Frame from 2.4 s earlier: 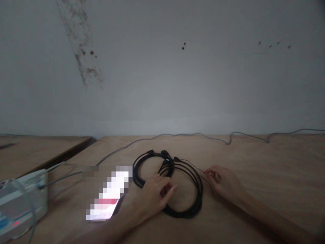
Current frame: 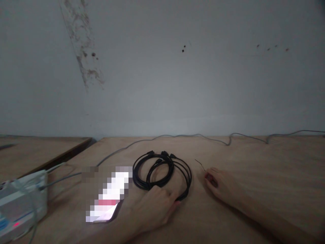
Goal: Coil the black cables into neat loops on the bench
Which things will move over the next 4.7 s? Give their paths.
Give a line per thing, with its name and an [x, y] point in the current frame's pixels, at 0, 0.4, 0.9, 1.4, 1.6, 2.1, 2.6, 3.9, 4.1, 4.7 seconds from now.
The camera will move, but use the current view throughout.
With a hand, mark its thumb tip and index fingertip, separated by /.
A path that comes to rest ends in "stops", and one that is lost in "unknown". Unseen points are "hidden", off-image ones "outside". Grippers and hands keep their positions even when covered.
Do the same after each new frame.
large black cable coil: [170, 179] [163, 166] [159, 167] [164, 169] [164, 170] [162, 171] hidden [169, 174] [175, 183] [180, 191]
left hand: [177, 203]/[175, 202] [169, 183]/[170, 183] [169, 184]/[164, 177] [169, 186]/[172, 177] [171, 186]/[172, 177] [168, 183]/[166, 188] unknown
right hand: [209, 180]/[207, 181] [209, 181]/[207, 181] [208, 180]/[207, 181] [207, 179]/[207, 180] [208, 180]/[207, 181] [207, 179]/[207, 180] [207, 179]/[206, 181] [207, 179]/[205, 180] [206, 179]/[202, 177] [199, 187]/[192, 175]

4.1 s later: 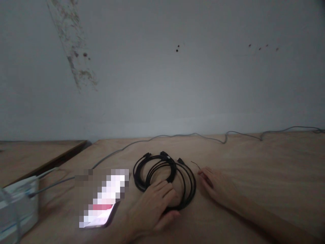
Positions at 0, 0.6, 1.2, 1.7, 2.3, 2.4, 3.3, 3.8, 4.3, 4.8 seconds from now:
large black cable coil: [171, 184] [177, 192] [189, 203] [192, 205] [190, 206] [191, 207] [189, 208] [188, 209] stops
left hand: [178, 209]/[177, 200] [164, 178]/[164, 167] [158, 188]/[169, 176] [161, 186]/[168, 177] [168, 188]/[169, 183] [168, 190]/[168, 182] [165, 192]/[169, 183] [164, 190]/[169, 184] [161, 191]/[168, 182] [161, 190]/[168, 182]
right hand: [202, 178]/[198, 176] [195, 187]/[188, 175] [202, 189]/[197, 177] [204, 190]/[198, 178] [201, 188]/[197, 177] [200, 187]/[197, 178] [197, 185]/[192, 179] [198, 184]/[191, 180] [216, 166]/[210, 165] [213, 176]/[215, 181]

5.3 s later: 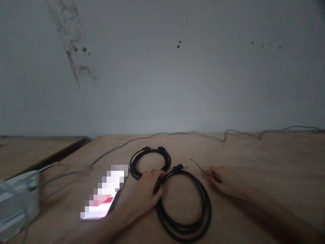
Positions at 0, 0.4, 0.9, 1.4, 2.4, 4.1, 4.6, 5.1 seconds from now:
thin black twist tie: [201, 169] [201, 168] [204, 166] [203, 157] [209, 166] [198, 188] [200, 190] [195, 183]
left hand: [160, 187]/[166, 177] [160, 187]/[166, 178] [160, 186]/[167, 177] [160, 187]/[167, 177] [160, 189]/[167, 175] [161, 194]/[167, 184] stops
right hand: [208, 177]/[214, 181] [209, 173]/[215, 179] [211, 172]/[215, 176] [213, 162]/[214, 167] [223, 160]/[219, 161] [202, 173]/[205, 177] [202, 184]/[196, 186] [200, 176]/[199, 182]

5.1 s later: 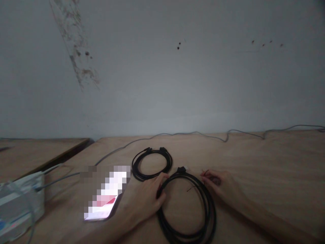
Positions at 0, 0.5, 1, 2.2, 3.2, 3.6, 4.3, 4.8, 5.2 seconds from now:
large black cable coil: [187, 208] [187, 209] [192, 212] [192, 210] [185, 212] [184, 214] [185, 211] stops
thin black twist tie: [196, 184] [196, 184] [198, 184] [201, 178] [191, 180] stops
left hand: [162, 194]/[170, 181] [162, 194]/[171, 181] [172, 198]/[175, 188] [170, 192]/[172, 192] [170, 193]/[172, 183] [161, 192]/[164, 182] [162, 190]/[162, 186] stops
right hand: [202, 176]/[201, 183] [204, 180]/[199, 179] [201, 190]/[193, 178] [204, 184]/[201, 185] [192, 182]/[191, 184] [193, 183]/[193, 185] [193, 180]/[192, 182] [190, 181]/[192, 180] [191, 179]/[191, 182]

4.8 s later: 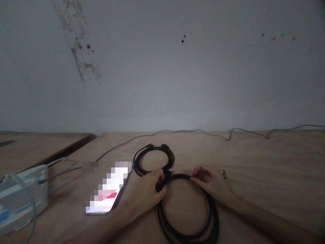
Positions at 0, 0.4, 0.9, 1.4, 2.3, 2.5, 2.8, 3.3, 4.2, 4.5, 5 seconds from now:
right hand: [192, 178]/[193, 177] [193, 176]/[193, 179] [195, 175]/[193, 176] [200, 175]/[195, 176] [195, 177]/[192, 178] [195, 177]/[191, 179] [196, 177]/[193, 180] [199, 177]/[192, 179] stops

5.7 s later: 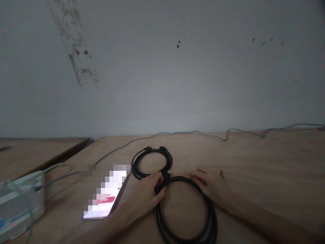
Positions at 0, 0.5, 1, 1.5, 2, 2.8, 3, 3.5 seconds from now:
right hand: [195, 178]/[189, 178] [197, 178]/[193, 182] [194, 175]/[191, 177] [197, 179]/[192, 177] [191, 176]/[193, 181] [191, 173]/[189, 172] [190, 173]/[191, 178] [192, 174]/[194, 178]

